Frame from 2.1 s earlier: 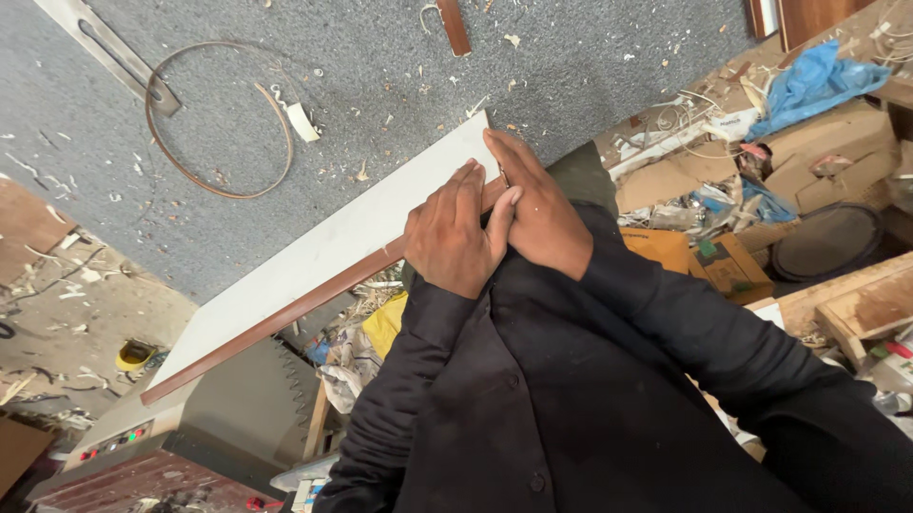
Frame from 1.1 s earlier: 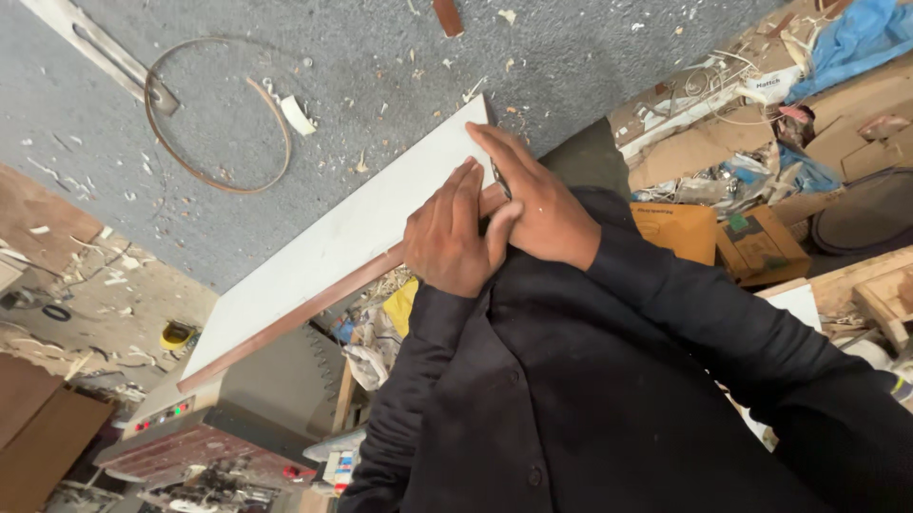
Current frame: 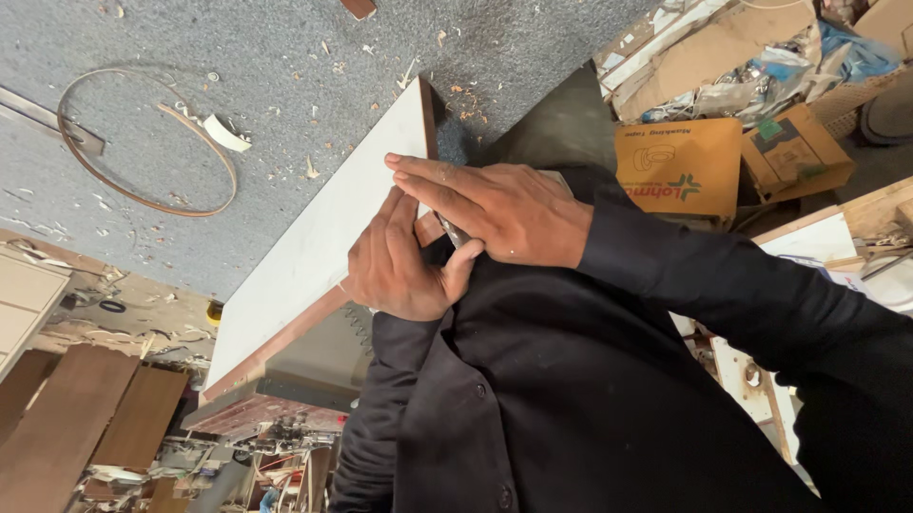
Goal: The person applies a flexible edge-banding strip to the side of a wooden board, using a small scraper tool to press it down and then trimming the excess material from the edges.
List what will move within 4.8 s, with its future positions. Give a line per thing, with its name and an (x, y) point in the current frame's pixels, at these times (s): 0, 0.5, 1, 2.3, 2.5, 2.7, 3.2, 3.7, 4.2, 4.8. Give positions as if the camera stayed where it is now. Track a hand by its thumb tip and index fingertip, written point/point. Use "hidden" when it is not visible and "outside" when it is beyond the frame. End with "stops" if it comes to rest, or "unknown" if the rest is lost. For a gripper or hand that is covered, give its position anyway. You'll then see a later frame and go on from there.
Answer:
white board with brown edge banding: (325, 242) (316, 233) (314, 236) (332, 227) (329, 223) (325, 230) (302, 293) (258, 411) (225, 403) (273, 360)
small metal scraper blade: (451, 231) (448, 224) (443, 217) (448, 237) (447, 233) (446, 225) (414, 210) (415, 217) (376, 280) (406, 288)
left hand: (483, 232)/(406, 188) (472, 224)/(405, 182) (454, 222)/(406, 182) (466, 236)/(401, 185) (463, 234)/(403, 182) (460, 228)/(407, 181) (429, 216)/(403, 197) (388, 290)/(343, 258) (221, 379)/(221, 364) (206, 420)/(204, 433)
right hand: (455, 222)/(405, 169) (449, 219)/(403, 156) (440, 219)/(404, 155) (451, 215)/(410, 166) (455, 217)/(413, 160) (455, 213)/(412, 153) (438, 219)/(394, 158) (431, 244)/(366, 179) (329, 293)/(301, 235) (352, 293)/(331, 235)

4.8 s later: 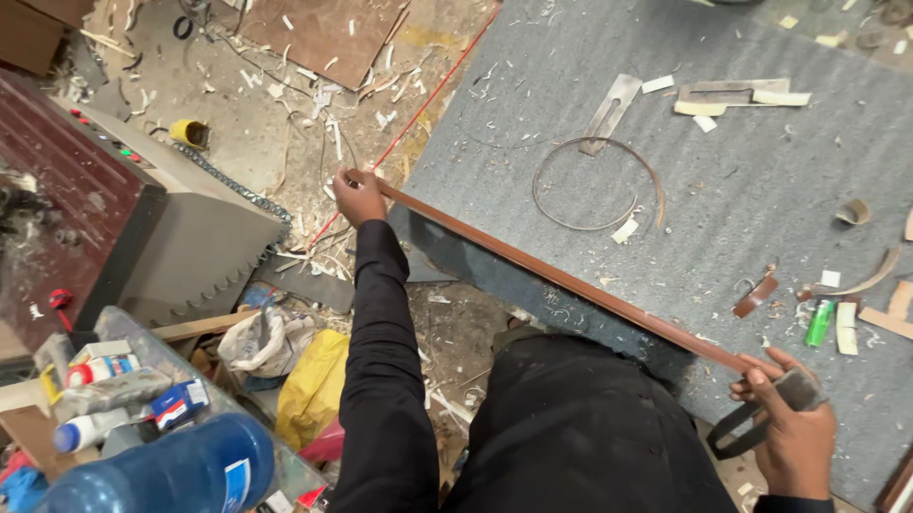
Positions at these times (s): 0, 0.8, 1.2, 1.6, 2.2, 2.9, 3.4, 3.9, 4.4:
white board with brown edge banding: (556, 275) (555, 276) (578, 281) (600, 280) (658, 312) (703, 334) (720, 333) (690, 355) (698, 348)
small metal scraper blade: (767, 409) (822, 452) (834, 448) (869, 432) outside outside outside outside outside
left hand: (366, 171)/(341, 165) (373, 178)/(365, 192) (380, 165)/(378, 164) (407, 164)/(405, 164) (429, 215)/(437, 213) (475, 249)/(477, 240) (501, 248)/(492, 240) (489, 294)/(486, 283) (503, 300)/(500, 283)
right hand: (756, 374)/(770, 350) (815, 413)/(822, 388) (845, 414)/(834, 383) (866, 397)/(846, 373) outside outside outside outside outside

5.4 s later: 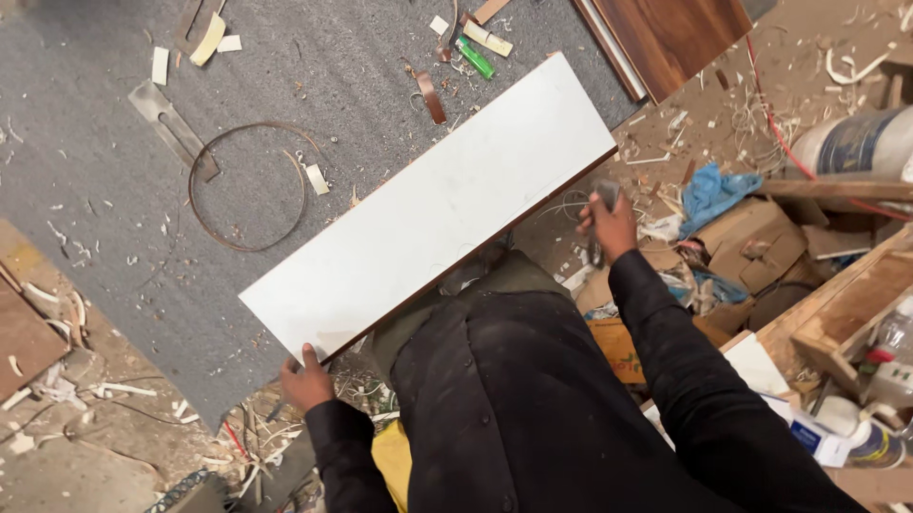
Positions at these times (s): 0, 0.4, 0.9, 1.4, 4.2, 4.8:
white board with brown edge banding: (435, 208) (437, 202) (449, 206) (431, 222) (386, 231) (334, 251)
small metal scraper blade: (601, 214) (629, 148) (632, 164) hidden hidden (311, 313)
left hand: (305, 346)/(294, 359) (320, 247)/(307, 233) (337, 233)/(324, 219) (335, 235)/(320, 221) (333, 220)/(315, 203) (325, 209)/(297, 188)
right hand: (593, 195)/(591, 192) (621, 146)/(640, 143) (627, 167)/(640, 169) (598, 196)/(595, 207) (464, 239)/(472, 252) (305, 308)/(318, 322)

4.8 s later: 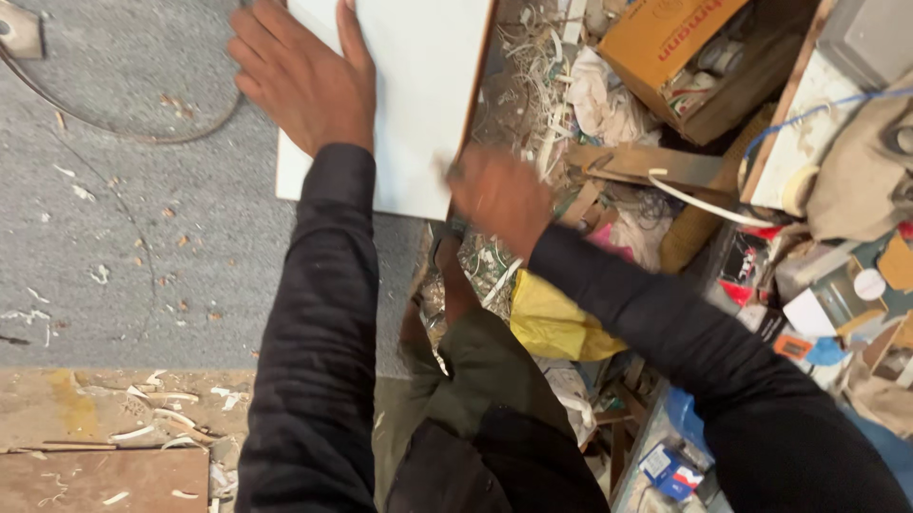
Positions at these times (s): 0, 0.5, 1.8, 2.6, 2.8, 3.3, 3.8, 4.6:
white board with brown edge banding: (407, 57) outside outside outside outside outside outside (334, 109)
small metal scraper blade: (454, 178) (531, 252) hidden (433, 39) (436, 18) outside outside (403, 115)
left hand: outside/(282, 16) outside (319, 2)/outside outside outside (266, 60)/(194, 14) (306, 130)/(247, 97) (293, 124)/(225, 90)
right hand: (444, 177)/(471, 182) (503, 249)/(521, 259) outside (425, 29)/(466, 47) (413, 213)/(427, 208) (512, 170)/(500, 164) outside (379, 116)/(433, 124)

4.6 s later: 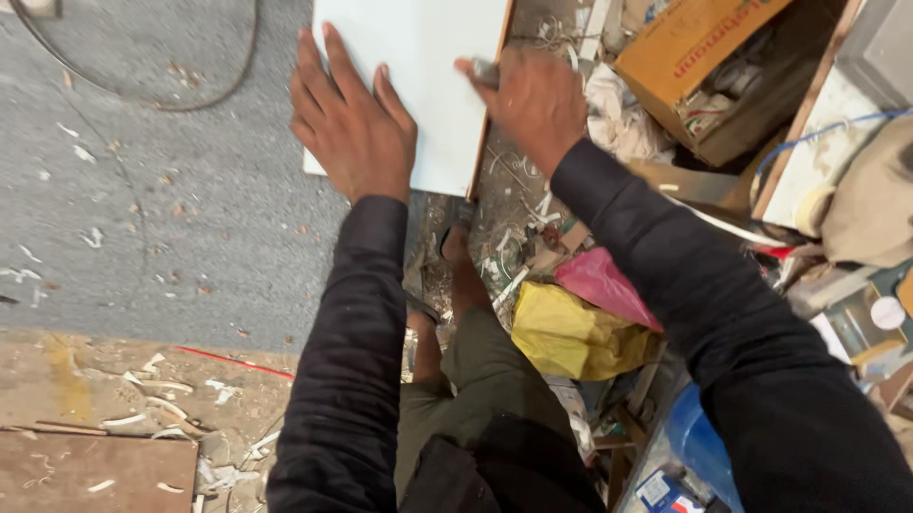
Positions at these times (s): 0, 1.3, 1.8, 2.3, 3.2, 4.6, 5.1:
white board with brown edge banding: (421, 57) (421, 106) (429, 98) (415, 75) (415, 110) outside outside
small metal scraper blade: (484, 71) hidden hidden (495, 22) (484, 80) hidden hidden
left hand: (379, 70)/(321, 28) (360, 71)/(312, 47) (361, 64)/(315, 39) (359, 70)/(309, 33) (361, 78)/(314, 56) (361, 129)/(315, 100) (368, 123)/(323, 92)
right hand: (461, 70)/(512, 84) (468, 235)/(476, 228) unknown

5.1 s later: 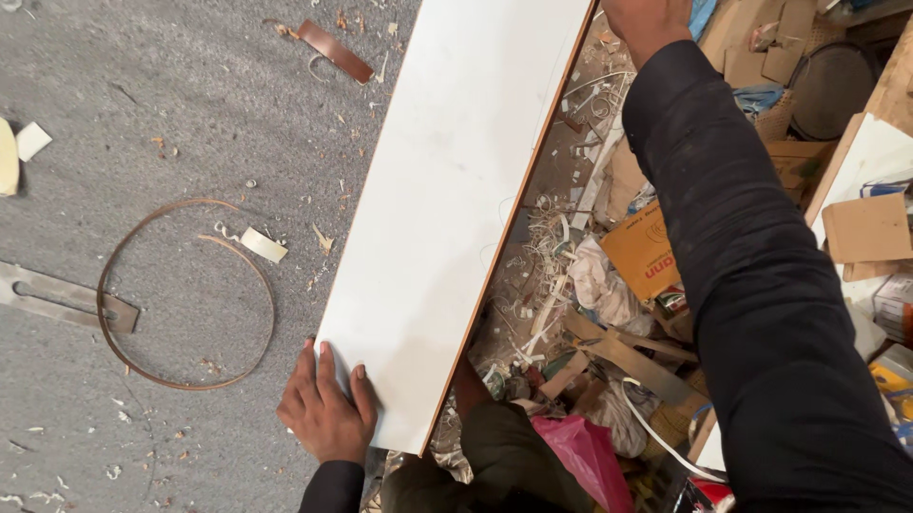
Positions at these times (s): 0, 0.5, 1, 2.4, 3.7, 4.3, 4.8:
white board with brown edge banding: (449, 178) (448, 194) (432, 225) (413, 251) (453, 200) (435, 273) (390, 318)
small metal scraper blade: hidden hidden (545, 145) hidden hidden (521, 236) outside
left hand: (355, 367)/(322, 346) (358, 368)/(326, 346) (359, 365)/(327, 341) (346, 361)/(307, 339) (366, 383)/(334, 358) (368, 370)/(335, 344) (344, 367)/(305, 341)

